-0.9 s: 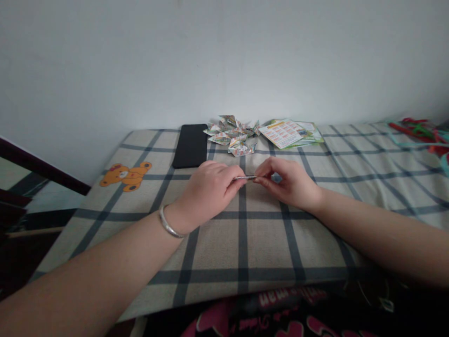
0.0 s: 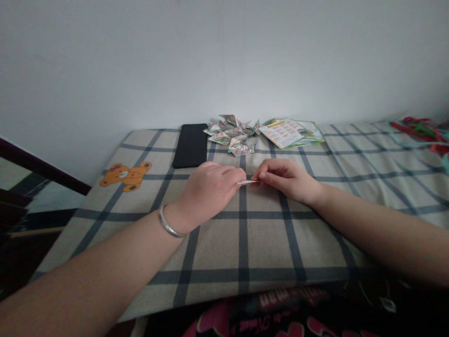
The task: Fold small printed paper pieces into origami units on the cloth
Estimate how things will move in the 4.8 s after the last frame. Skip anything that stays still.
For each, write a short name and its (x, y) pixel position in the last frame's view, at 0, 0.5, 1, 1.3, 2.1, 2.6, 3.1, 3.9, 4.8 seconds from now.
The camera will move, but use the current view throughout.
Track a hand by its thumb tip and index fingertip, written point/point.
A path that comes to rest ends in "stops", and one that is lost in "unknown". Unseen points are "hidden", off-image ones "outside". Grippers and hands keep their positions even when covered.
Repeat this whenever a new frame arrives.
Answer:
small folded printed paper piece: (248, 182) (246, 178) (246, 179) (245, 179) (245, 182) (244, 181) (242, 182) (246, 177) (241, 174)
left hand: (241, 182)/(239, 185) (241, 179)/(239, 182) (245, 183)/(240, 185) (247, 182)/(245, 183) (247, 180)/(245, 184) (246, 181)/(246, 183) (245, 183)/(245, 185) (243, 178)/(244, 180) (236, 174)/(241, 172)
right hand: (257, 177)/(256, 184) (254, 183)/(253, 183) (259, 183)/(257, 185) (258, 184)/(257, 183) (255, 186)/(253, 184) (257, 185)/(256, 184) (255, 188)/(253, 186) (259, 181)/(258, 179) (260, 171)/(260, 162)

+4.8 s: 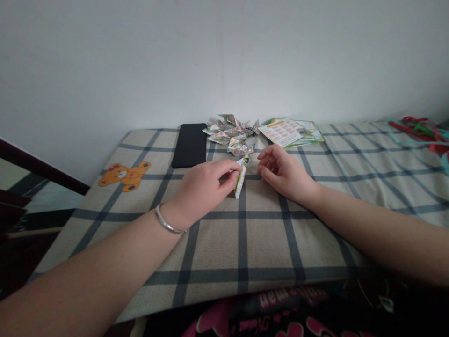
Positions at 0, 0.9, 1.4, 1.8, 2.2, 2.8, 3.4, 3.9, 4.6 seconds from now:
small folded printed paper piece: (241, 174) (246, 181) (246, 178) (248, 179) (248, 177) (248, 179) (249, 180) (246, 180) (241, 185)
left hand: (235, 174)/(241, 172) (235, 173)/(230, 179) (235, 178)/(232, 179) (243, 183)/(237, 183) (240, 180)/(239, 179) (240, 180)/(239, 182) (243, 181)/(239, 184) (246, 180)/(246, 184) (243, 183)/(243, 189)
right hand: (259, 171)/(259, 161) (264, 187)/(251, 182) (256, 181)/(256, 179) (255, 181)/(253, 180) (255, 178)/(253, 178) (251, 178)/(253, 181) (252, 182)/(252, 183) (254, 184)/(254, 185) (256, 189)/(254, 186)

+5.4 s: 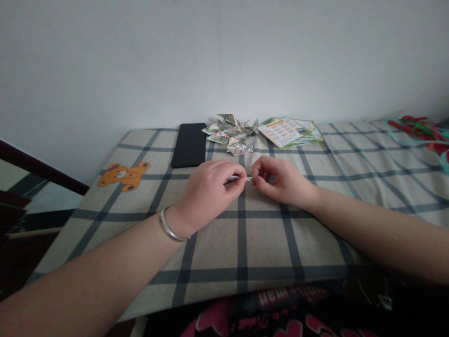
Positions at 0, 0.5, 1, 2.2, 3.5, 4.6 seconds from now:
small folded printed paper piece: (246, 178) (244, 173) (246, 175) (248, 168) (245, 180) (245, 184)
left hand: (243, 178)/(242, 181) (235, 169)/(247, 163) (234, 167)/(245, 161) (245, 184)/(248, 163) (237, 180)/(248, 171) (240, 186)/(249, 177)
right hand: (256, 182)/(256, 181) (260, 167)/(265, 168) (252, 176)/(257, 169) (251, 177)/(254, 173) (255, 176)/(255, 176) (255, 180)/(258, 179)

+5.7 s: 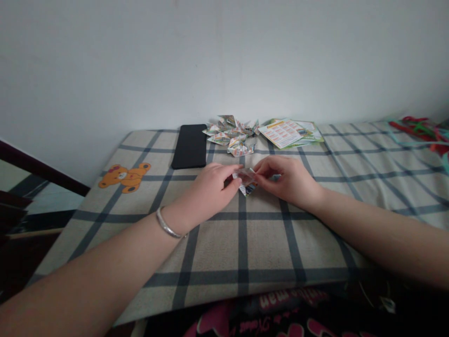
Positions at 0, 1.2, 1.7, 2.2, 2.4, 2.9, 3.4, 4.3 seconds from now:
left hand: (240, 179)/(243, 169) (236, 180)/(235, 191) (241, 183)/(246, 176) (237, 183)/(246, 180) (235, 182)/(244, 180) (235, 184)/(245, 180) (235, 186)/(243, 185) (239, 189)/(245, 184)
right hand: (254, 178)/(258, 180) (255, 181)/(259, 181) (256, 179)/(259, 180) (259, 184)/(261, 185) (259, 185)/(257, 186) (260, 184)/(257, 186) (258, 186)/(254, 187) (259, 192)/(250, 193)

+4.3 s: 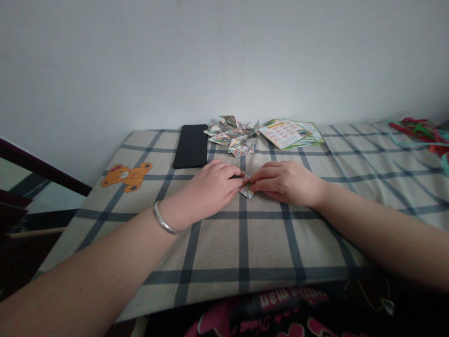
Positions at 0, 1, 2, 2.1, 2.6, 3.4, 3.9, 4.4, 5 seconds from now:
left hand: (240, 189)/(246, 184) (237, 189)/(239, 189) (233, 192)/(234, 191) (232, 192)/(235, 191) (235, 193)/(239, 191) (239, 189)/(232, 187) (239, 185)/(232, 188) (239, 186)/(235, 190) (239, 189)/(237, 194)
right hand: (260, 192)/(251, 193) (252, 191)/(244, 179) (255, 185)/(249, 182) (257, 185)/(254, 184) (261, 186)/(257, 186) (259, 192)/(253, 190) (257, 191)/(248, 187) (255, 188)/(253, 189) (254, 189)/(251, 189)

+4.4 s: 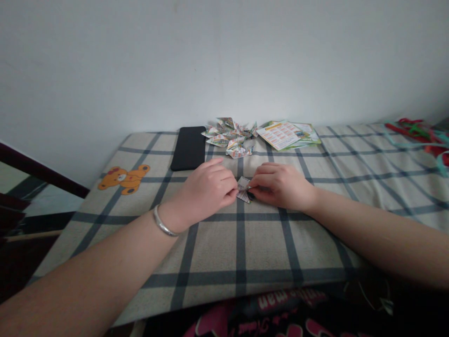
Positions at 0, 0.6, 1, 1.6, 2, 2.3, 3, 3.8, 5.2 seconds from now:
left hand: (236, 188)/(232, 192) (236, 191)/(234, 196) (234, 191)/(232, 195) (232, 187)/(229, 192) (238, 185)/(229, 190) (238, 186)/(230, 191) (237, 186)/(242, 187) (238, 196)/(243, 192) (234, 199)/(241, 195)
right hand: (252, 190)/(250, 191) (251, 190)/(248, 191) (260, 191)/(259, 192) (259, 186)/(261, 191) (253, 184)/(263, 188) (251, 184)/(257, 179) (251, 188)/(249, 187) (251, 186)/(248, 185) (256, 189)/(250, 192)

